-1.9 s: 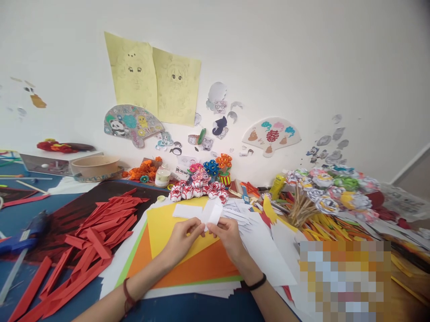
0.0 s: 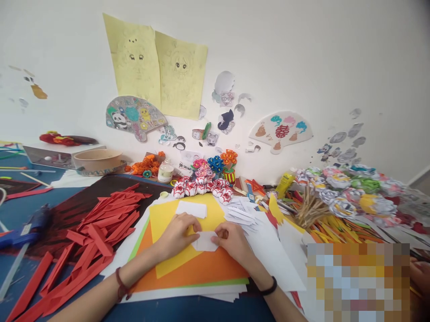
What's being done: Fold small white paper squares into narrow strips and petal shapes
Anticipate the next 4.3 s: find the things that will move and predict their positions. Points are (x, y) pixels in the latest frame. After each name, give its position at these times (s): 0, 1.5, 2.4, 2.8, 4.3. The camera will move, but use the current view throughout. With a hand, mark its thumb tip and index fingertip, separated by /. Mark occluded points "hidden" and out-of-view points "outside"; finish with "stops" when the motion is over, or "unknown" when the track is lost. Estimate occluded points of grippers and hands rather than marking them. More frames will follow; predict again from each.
left hand: (196, 234)/(199, 233) (199, 240)/(197, 245) (196, 241)/(195, 242) (190, 235)/(200, 235) (193, 234)/(201, 239)
right hand: (212, 239)/(214, 237) (215, 236)/(213, 241) (216, 239)/(214, 242) (230, 239)/(212, 239) (225, 237)/(210, 241)

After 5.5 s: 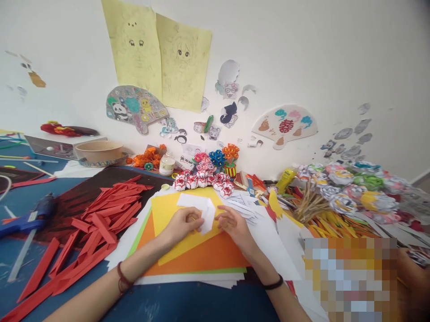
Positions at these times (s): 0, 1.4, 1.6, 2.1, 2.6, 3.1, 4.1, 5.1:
small white folded paper: (207, 217) (208, 229) (208, 229) (207, 229) (210, 229) (210, 229) (210, 228) (206, 230)
left hand: (209, 220)/(204, 225) (201, 223)/(199, 224) (200, 223)/(200, 224) (202, 223)/(204, 225) (205, 226)/(207, 226) (205, 226)/(209, 222) (206, 225)/(206, 223) (202, 222)/(206, 226)
right hand: (218, 218)/(216, 210) (217, 227)/(216, 225) (218, 228)/(216, 225) (218, 227)/(217, 230) (217, 227)/(213, 225) (214, 231)/(212, 224) (217, 226)/(215, 227) (214, 228)/(211, 227)

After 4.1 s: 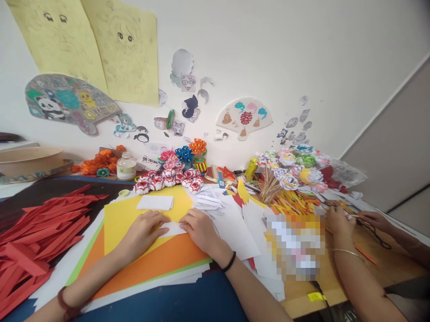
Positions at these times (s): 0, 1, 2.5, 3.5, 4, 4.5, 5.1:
left hand: (169, 227)/(170, 224) (164, 225)/(169, 228) (166, 229)/(167, 235) (164, 233)/(162, 237) (160, 234)/(159, 238) (165, 228)/(165, 234) (167, 230)/(163, 234)
right hand: (181, 225)/(180, 226) (178, 227)/(175, 228) (181, 227)/(178, 231) stops

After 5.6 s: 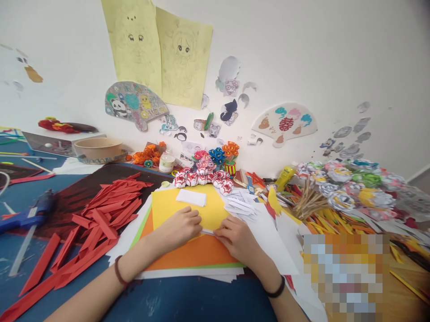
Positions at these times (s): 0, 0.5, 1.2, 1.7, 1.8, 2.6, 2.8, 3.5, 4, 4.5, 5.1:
small white paper piece: (191, 198) (191, 198) (191, 198) (191, 198) (191, 198) (191, 198) (191, 198) (191, 198) (197, 199) (211, 196) (215, 199)
left hand: (202, 231)/(195, 232) (208, 228)/(200, 231) (202, 230)/(197, 231) (199, 233)/(194, 232) (201, 231)/(194, 232) (209, 227)/(202, 234) (207, 224)/(200, 230) (190, 202)/(192, 201) (189, 198)/(192, 199) (202, 196)/(205, 195) (207, 209)/(211, 204)
right hand: (218, 233)/(215, 236) (214, 231)/(214, 233) (213, 231)/(216, 236) (214, 233)/(215, 236) (213, 234)/(215, 235) (219, 228)/(215, 236) (220, 226)/(216, 232) (255, 208)/(251, 196) (251, 209)/(249, 200) (212, 194)/(211, 202) (214, 198)/(208, 207)

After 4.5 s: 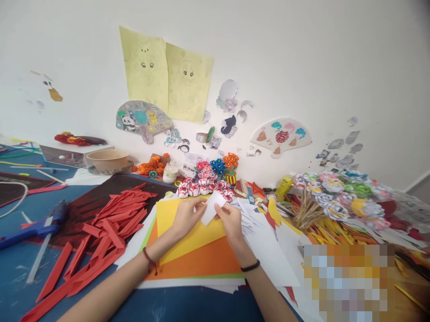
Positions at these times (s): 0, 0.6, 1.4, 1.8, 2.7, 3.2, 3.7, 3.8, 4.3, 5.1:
small white paper piece: (212, 207) (217, 210) (201, 227) (202, 229) (202, 234) (203, 235) (203, 233) (201, 233) (201, 234) (205, 235)
left hand: (204, 207)/(207, 206) (209, 220)/(213, 215) (210, 215)/(209, 218) (210, 215)/(208, 220) (204, 209)/(205, 218) (206, 212)/(205, 219) (206, 213)/(204, 220) (206, 213)/(204, 220) (208, 213)/(203, 221) (205, 211)/(203, 218)
right hand: (214, 206)/(213, 214) (215, 210)/(210, 218) (206, 218)/(200, 222) (206, 219)/(202, 227) (206, 221)/(205, 231) (206, 221)/(206, 230) (206, 222)/(204, 227) (206, 221)/(204, 224) (207, 221)/(205, 225) (208, 221)/(208, 224)

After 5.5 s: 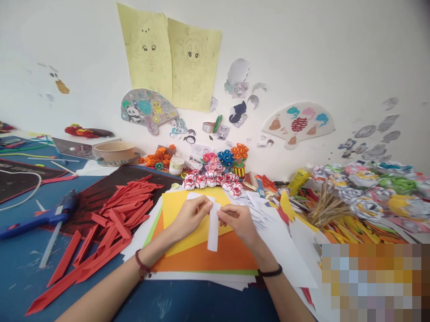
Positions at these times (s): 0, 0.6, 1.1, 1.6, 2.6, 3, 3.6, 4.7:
small white paper piece: (214, 227) (213, 226) (219, 220) (226, 209) (227, 210) (227, 207) (222, 209) (219, 223)
left hand: (212, 203)/(208, 214) (214, 207)/(207, 219) (217, 211)/(212, 223) (219, 214)/(217, 226) (220, 217)/(215, 230) (218, 213)/(215, 226) (222, 217)/(220, 208) (212, 207)/(208, 212)
right hand: (217, 213)/(216, 216) (218, 212)/(218, 215) (224, 206)/(223, 210) (234, 199)/(233, 203) (234, 199)/(232, 205) (236, 197)/(233, 202) (225, 202)/(219, 203) (217, 212)/(212, 213)

